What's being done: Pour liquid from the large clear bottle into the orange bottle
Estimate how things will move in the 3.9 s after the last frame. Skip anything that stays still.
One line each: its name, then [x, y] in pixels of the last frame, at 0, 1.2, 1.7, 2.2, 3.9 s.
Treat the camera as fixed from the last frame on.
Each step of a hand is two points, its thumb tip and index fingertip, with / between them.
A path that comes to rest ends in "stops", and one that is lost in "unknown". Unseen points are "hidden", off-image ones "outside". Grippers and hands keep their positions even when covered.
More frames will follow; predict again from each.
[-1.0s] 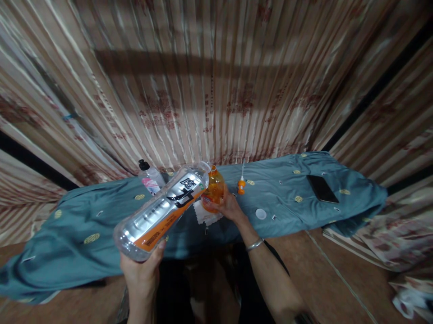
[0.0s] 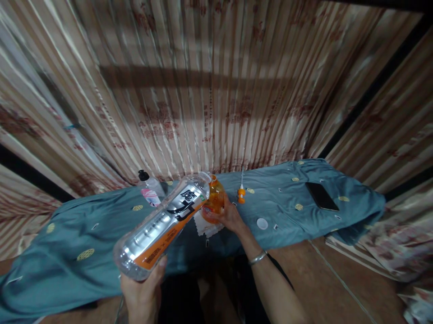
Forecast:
left hand: [164, 250]/[146, 236] [164, 256]/[135, 240] unknown

